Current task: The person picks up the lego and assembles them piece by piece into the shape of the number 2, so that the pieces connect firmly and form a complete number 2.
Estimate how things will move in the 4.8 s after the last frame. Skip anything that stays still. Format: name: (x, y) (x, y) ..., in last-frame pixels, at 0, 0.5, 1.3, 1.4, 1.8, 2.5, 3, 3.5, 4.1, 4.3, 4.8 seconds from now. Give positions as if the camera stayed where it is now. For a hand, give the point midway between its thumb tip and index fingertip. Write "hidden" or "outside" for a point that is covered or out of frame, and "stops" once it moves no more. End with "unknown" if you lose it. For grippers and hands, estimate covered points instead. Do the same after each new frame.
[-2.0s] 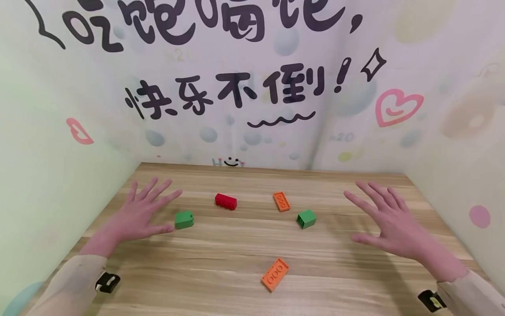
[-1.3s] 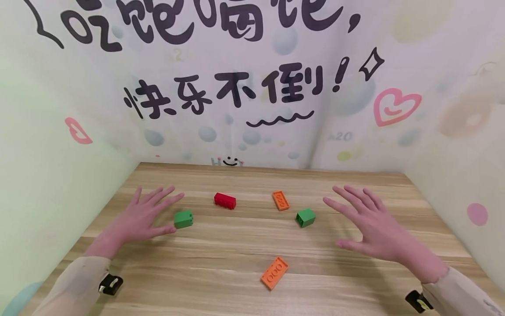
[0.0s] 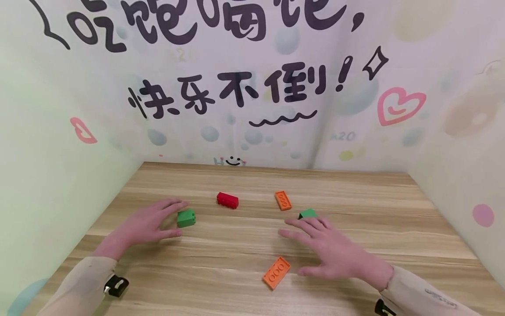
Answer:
flat orange lego plate: (276, 273) (276, 273) (276, 272) (277, 272) (273, 266) (272, 258) (271, 258) (272, 255) (273, 248) (273, 246) (272, 242)
right hand: (287, 251) (280, 259) (279, 265) (280, 265) (279, 264) (278, 260) (277, 261) (277, 256) (278, 245) (278, 240) (276, 235)

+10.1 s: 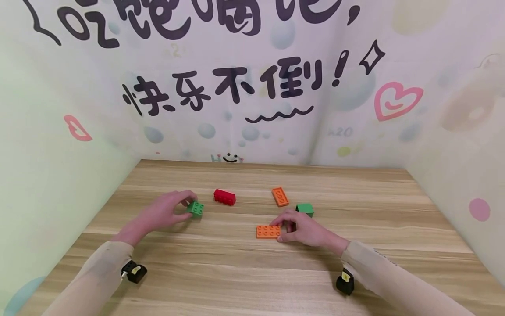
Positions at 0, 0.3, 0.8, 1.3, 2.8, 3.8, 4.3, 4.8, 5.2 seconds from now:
green square lego brick: (196, 210) (200, 210) (204, 210) (212, 210) (244, 218) (258, 220) (262, 221) stops
left hand: (194, 210) (199, 210) (203, 210) (211, 210) (242, 217) (256, 219) (260, 220) stops

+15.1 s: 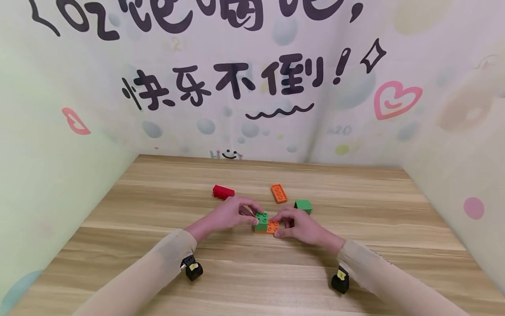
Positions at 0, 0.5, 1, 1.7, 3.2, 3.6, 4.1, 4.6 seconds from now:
left hand: (260, 218) (260, 218) (260, 217) (260, 218) (230, 190) (224, 189) (217, 190) (216, 193)

